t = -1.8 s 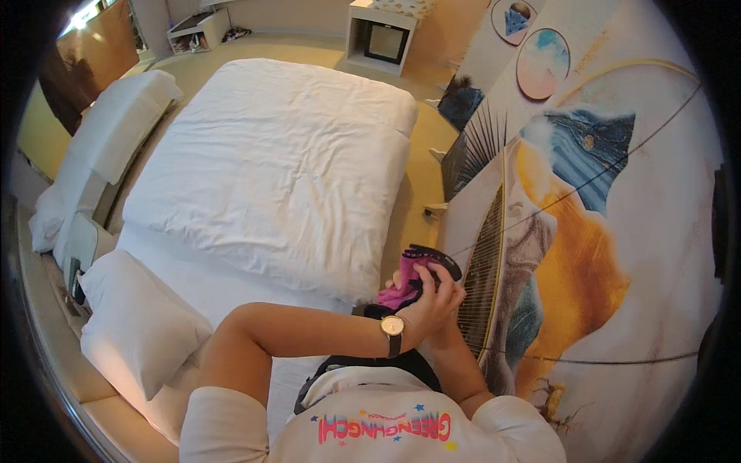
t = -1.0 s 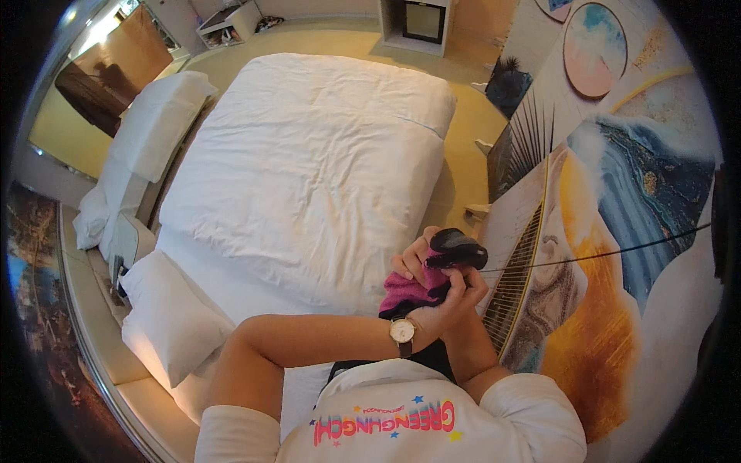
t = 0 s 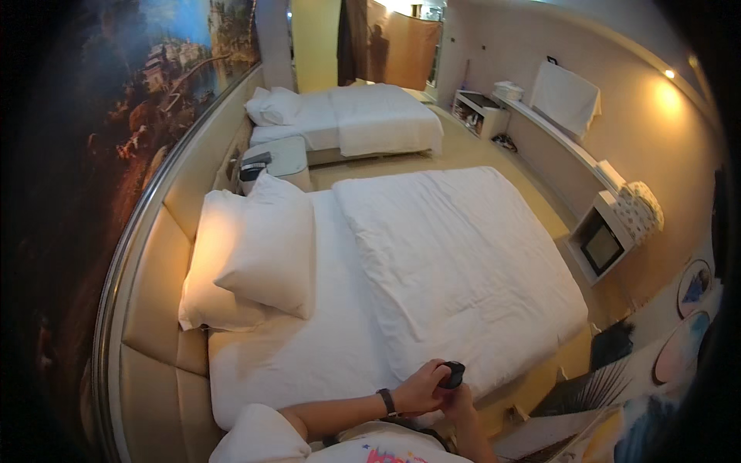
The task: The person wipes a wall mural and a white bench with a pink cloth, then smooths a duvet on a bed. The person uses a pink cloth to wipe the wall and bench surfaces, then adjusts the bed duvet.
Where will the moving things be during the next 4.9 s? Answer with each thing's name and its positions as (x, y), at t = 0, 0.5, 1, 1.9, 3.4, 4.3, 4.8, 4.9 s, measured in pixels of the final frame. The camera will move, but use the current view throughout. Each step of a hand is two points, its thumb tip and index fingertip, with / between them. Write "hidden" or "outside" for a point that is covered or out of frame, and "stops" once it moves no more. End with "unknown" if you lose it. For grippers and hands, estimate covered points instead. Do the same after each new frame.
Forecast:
pink and black cleaning cloth: (450, 374) (475, 379) (494, 382) (553, 333) (619, 314) (606, 251) (620, 226) (620, 223)
left hand: (444, 394)/(449, 376) (414, 389)/(428, 379) (471, 383)/(481, 375) (568, 359)/(571, 351) (621, 306)/(621, 301) (618, 252)/(616, 249) (630, 234)/(631, 229) (630, 232)/(631, 228)
right hand: (450, 376)/(437, 372) (395, 400)/(390, 369) (466, 376)/(466, 361) (575, 363)/(570, 330) (619, 308)/(615, 309) (610, 252)/(603, 256) (627, 231)/(623, 229) (627, 228)/(624, 227)

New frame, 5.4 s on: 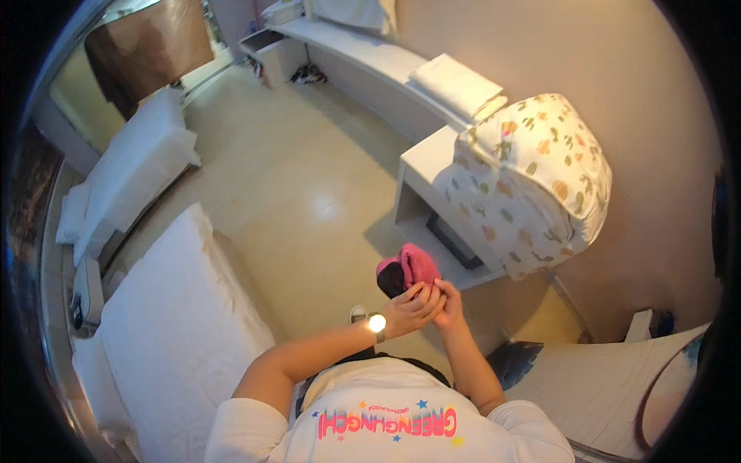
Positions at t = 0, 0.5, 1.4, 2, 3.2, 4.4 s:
pink and black cleaning cloth: (408, 272) (439, 292) (394, 167) (425, 167) (452, 147) (363, 81)
left hand: (428, 309)/(442, 298) (428, 312)/(450, 306) (393, 197)/(381, 185) (411, 186)/(419, 170) (437, 155)/(445, 150) (351, 72)/(357, 77)
right hand: (439, 279)/(430, 279) (445, 302)/(440, 296) (395, 172)/(403, 162) (412, 182)/(422, 170) (439, 153)/(448, 149) (376, 79)/(373, 84)

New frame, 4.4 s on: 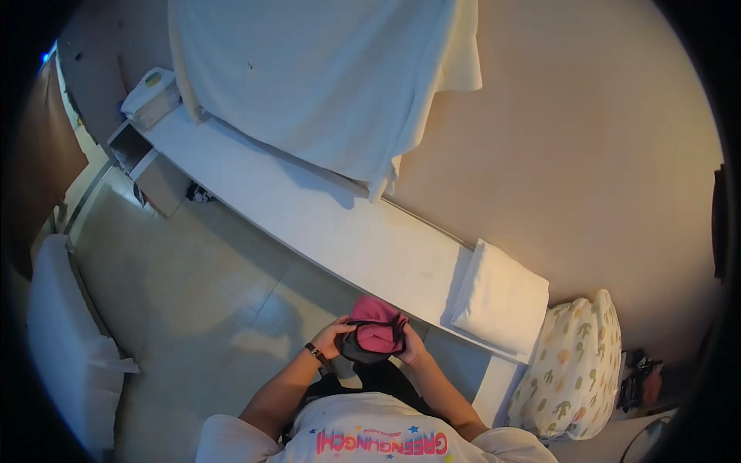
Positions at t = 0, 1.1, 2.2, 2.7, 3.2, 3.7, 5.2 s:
pink and black cleaning cloth: (374, 330) (399, 282) (355, 248) (374, 273) (392, 279) (387, 276) (336, 252)
left hand: (350, 320)/(359, 317) (385, 287)/(389, 271) (336, 266)/(334, 258) (367, 285)/(365, 279) (383, 293)/(381, 284) (376, 287)/(375, 285) (331, 265)/(329, 260)
right hand: (395, 320)/(384, 318) (426, 267)/(422, 257) (349, 250)/(359, 225) (370, 277)/(376, 253) (397, 280)/(409, 259) (390, 277)/(401, 255) (334, 259)/(338, 235)

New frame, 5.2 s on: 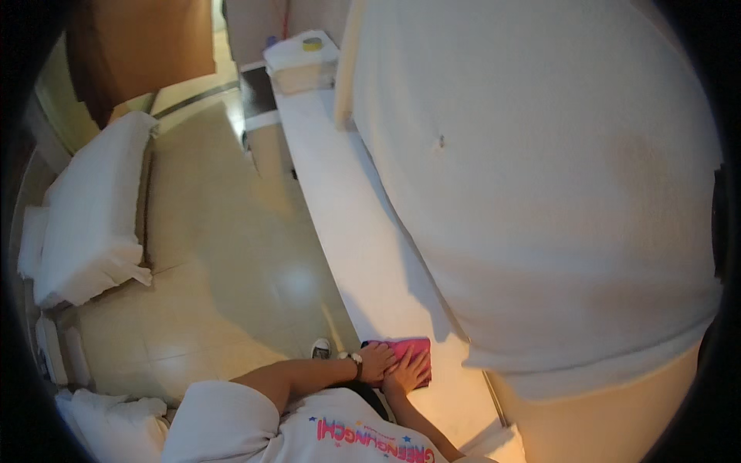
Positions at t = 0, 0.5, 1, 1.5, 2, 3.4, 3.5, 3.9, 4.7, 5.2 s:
pink and black cleaning cloth: (401, 360) (384, 338) (372, 342) (357, 336) (350, 334) (286, 280) (289, 292) (222, 245) (219, 164) (259, 168)
left hand: (388, 370)/(389, 363) (371, 347)/(369, 338) (359, 352)/(354, 339) (349, 345)/(342, 330) (334, 340)/(331, 327) (289, 264)/(282, 249) (288, 279)/(289, 265) (231, 237)/(240, 238) (214, 162)/(223, 163) (228, 178)/(242, 171)
right hand: (394, 361)/(413, 345) (381, 338)/(396, 316) (373, 339)/(390, 315) (358, 336)/(378, 307) (348, 330)/(373, 303) (259, 318)/(288, 288) (265, 327)/(288, 304) (216, 268)/(227, 255) (221, 182)/(233, 164) (243, 173)/(265, 160)

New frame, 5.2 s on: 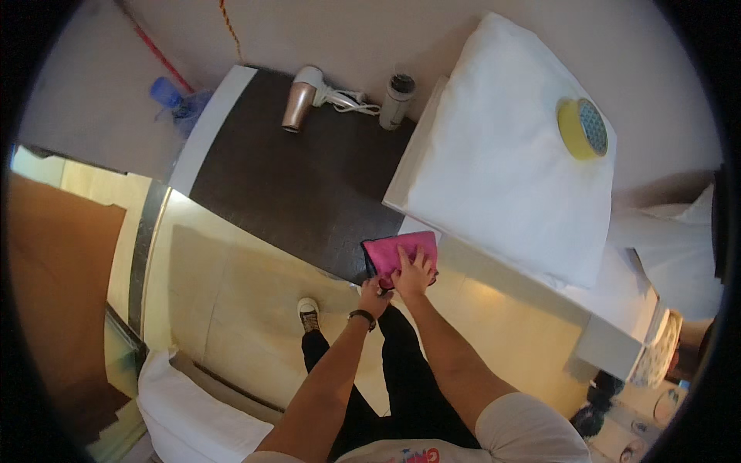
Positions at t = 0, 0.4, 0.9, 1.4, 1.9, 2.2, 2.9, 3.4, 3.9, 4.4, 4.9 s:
pink and black cleaning cloth: (401, 257) (309, 322) (338, 288) (342, 244) (250, 183) (198, 192) (214, 183) (223, 167) (239, 131) (185, 217) (208, 229)
left hand: (389, 292)/(382, 274) (312, 309)/(312, 303) (331, 288)/(332, 275) (312, 246)/(307, 239) (225, 190)/(228, 190) (190, 198)/(194, 195) (201, 197)/(195, 174) (215, 167)/(224, 150) (230, 132)/(240, 119) (181, 216)/(187, 197) (202, 242)/(219, 231)
right hand: (395, 275)/(399, 248) (310, 320)/(309, 311) (344, 307)/(348, 287) (337, 247)/(362, 230) (249, 186)/(262, 165) (199, 190)/(200, 175) (208, 206)/(217, 179) (226, 179)/(234, 161) (236, 141)/(249, 126) (181, 226)/(195, 221) (213, 253)/(222, 253)

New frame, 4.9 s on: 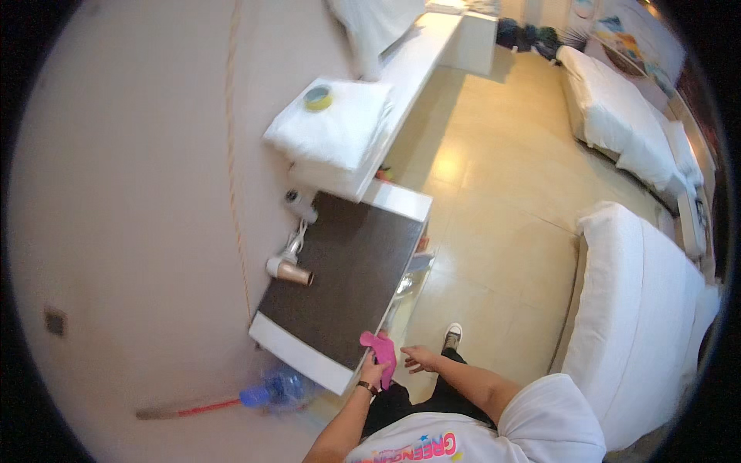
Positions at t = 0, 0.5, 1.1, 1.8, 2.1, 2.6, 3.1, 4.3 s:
pink and black cleaning cloth: (380, 357) (478, 299) (501, 269) (559, 222) (587, 223) (610, 199) (620, 187) (635, 248)
left hand: (391, 361)/(382, 348) (479, 320)/(477, 309) (503, 278)/(502, 270) (564, 232)/(567, 230) (589, 229)/(589, 227) (609, 198)/(607, 196) (630, 176)/(630, 184) (632, 243)/(633, 241)
right hand: (400, 351)/(404, 351) (482, 308)/(472, 300) (502, 285)/(499, 270) (554, 235)/(551, 232) (581, 229)/(580, 228) (607, 205)/(606, 204) (614, 196)/(614, 193) (642, 260)/(643, 261)

